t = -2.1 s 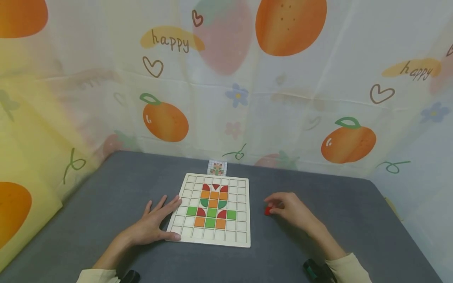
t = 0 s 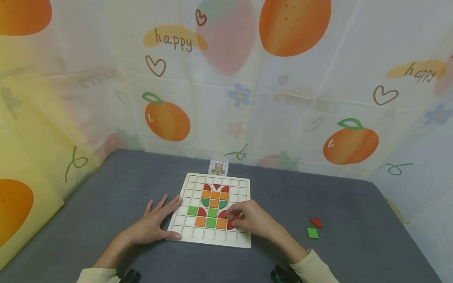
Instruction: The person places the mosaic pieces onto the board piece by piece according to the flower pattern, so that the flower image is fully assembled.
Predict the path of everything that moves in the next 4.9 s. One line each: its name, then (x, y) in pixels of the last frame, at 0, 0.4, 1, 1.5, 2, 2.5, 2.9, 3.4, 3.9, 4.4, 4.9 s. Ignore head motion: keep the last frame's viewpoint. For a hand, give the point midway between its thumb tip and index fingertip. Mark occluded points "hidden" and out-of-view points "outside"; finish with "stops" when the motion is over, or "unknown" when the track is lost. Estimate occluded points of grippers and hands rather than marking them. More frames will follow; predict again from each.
red quarter-circle tile: (316, 223) (316, 223) (316, 223) (316, 223) (316, 223) (316, 223) (316, 222) (316, 221) (312, 216) (296, 211) (281, 211)
right hand: (225, 219) (225, 219) (226, 219) (247, 215) (280, 212) (306, 217) (308, 220) (306, 217) (302, 213) (286, 208) (272, 206)

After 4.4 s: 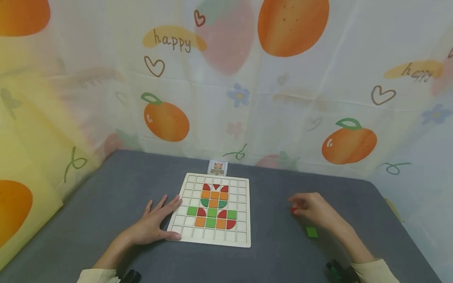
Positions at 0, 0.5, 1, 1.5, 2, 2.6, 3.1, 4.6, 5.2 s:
red quarter-circle tile: (294, 210) (280, 210) (262, 211) (242, 210) (225, 212) (205, 212) (191, 217) stops
right hand: (285, 207) (272, 205) (255, 207) (234, 207) (219, 209) (199, 211) (184, 214) stops

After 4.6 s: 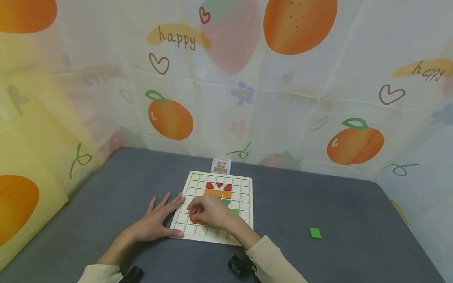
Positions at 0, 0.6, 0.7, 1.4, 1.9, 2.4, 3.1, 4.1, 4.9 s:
green square tile: (316, 233) (316, 233) (316, 233) (316, 233) (316, 233) (316, 233) (315, 233) (304, 229) (272, 221)
right hand: (187, 213) (189, 212) (191, 210) (226, 202) (259, 202) (291, 211) (306, 226) (297, 222) (265, 216)

